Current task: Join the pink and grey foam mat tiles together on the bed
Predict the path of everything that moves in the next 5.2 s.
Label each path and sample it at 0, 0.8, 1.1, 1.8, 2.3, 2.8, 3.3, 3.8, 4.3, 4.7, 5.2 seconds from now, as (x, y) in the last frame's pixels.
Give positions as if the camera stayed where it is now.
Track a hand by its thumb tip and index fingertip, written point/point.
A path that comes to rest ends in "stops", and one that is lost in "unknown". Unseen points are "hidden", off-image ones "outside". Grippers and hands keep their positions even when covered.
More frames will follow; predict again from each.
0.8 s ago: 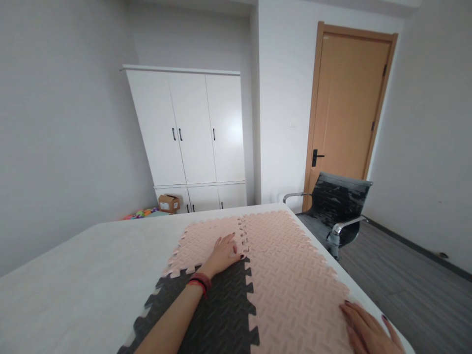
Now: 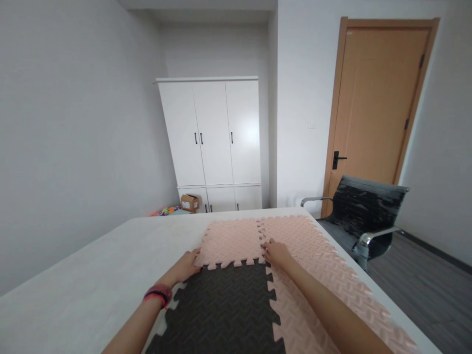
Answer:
left hand: (198, 268)/(200, 252) (194, 266)/(194, 245) (201, 265)/(203, 249) (202, 263)/(202, 255) (211, 272)/(216, 262) (212, 271)/(217, 264) (210, 272)/(217, 264) (211, 273)/(217, 266) (223, 267)/(225, 267) (236, 272)/(244, 269) (263, 275)/(263, 264)
right hand: (266, 252)/(265, 249) (266, 255)/(263, 249) (267, 255)/(267, 251) (266, 255)/(267, 251) (266, 255)/(265, 249) (254, 257)/(251, 254) (230, 270)/(228, 268) (241, 269)/(233, 265) (260, 275)/(249, 270) (271, 261)/(262, 255) (273, 262)/(263, 256)

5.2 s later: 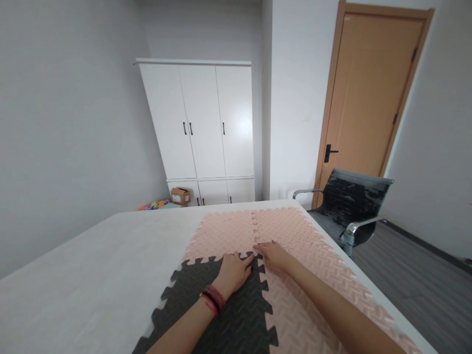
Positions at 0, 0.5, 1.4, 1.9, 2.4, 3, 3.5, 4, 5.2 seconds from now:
joined pink and grey foam mat tiles: (276, 271) (276, 271) (276, 271) (276, 271) (276, 271) (276, 271) (272, 265) stops
left hand: (253, 267)/(253, 256) (255, 265)/(254, 255) (262, 275)/(253, 254) (260, 278)/(253, 252) (258, 279)/(252, 251) (259, 277)/(252, 249) (203, 228)/(204, 230) (202, 229)/(198, 229) (247, 228)/(246, 223)
right hand: (263, 254)/(254, 248) (260, 242)/(255, 242) (250, 231)/(252, 228) (249, 227)/(252, 225) (247, 220)/(251, 218) (246, 215)/(249, 215) (308, 222)/(306, 218) (308, 223)/(305, 220) (305, 247)/(301, 237)

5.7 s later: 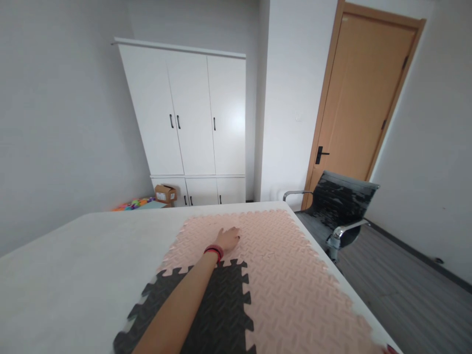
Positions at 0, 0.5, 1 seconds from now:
pink foam mat tile: (207, 237) (206, 252) (200, 257)
joined pink and grey foam mat tiles: (260, 280) (266, 319) (262, 319)
left hand: (243, 239)/(241, 232) outside outside

